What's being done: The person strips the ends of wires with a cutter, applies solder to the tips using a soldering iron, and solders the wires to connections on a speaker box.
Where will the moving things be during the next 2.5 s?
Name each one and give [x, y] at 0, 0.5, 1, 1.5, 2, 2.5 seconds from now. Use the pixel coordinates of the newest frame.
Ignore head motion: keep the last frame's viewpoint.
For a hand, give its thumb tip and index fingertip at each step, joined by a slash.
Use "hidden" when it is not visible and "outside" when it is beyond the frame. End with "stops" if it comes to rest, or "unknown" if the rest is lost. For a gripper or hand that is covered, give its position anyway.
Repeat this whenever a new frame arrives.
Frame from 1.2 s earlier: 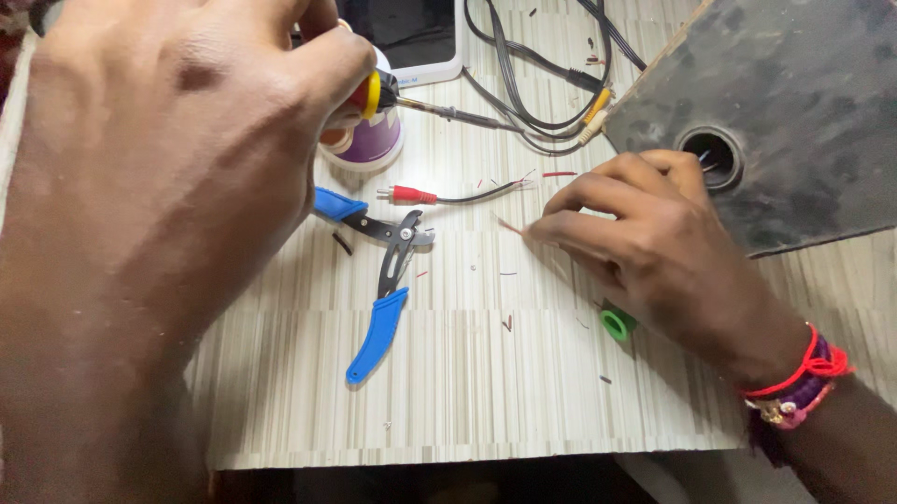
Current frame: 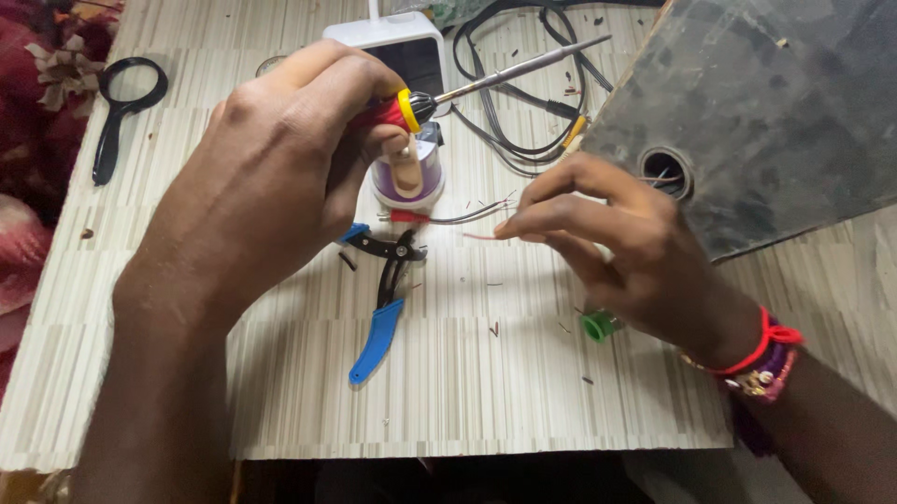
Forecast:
soldering iron with red and yellow handle: [419, 108] [428, 98] [428, 98] [444, 87] stops
thin reddish speaker wire: [491, 238] [468, 208] [451, 190] [458, 182] [466, 176] [464, 170]
left hand: [402, 127]/[393, 100] [405, 118]/[407, 94] [403, 120]/[398, 100] [424, 113]/[413, 103] [420, 115]/[415, 100] [415, 113]/[414, 108]
right hand: [525, 238]/[512, 233] [493, 198]/[479, 195] [482, 185]/[465, 176] [478, 187]/[467, 173] [477, 183]/[483, 163] [479, 179]/[499, 166]

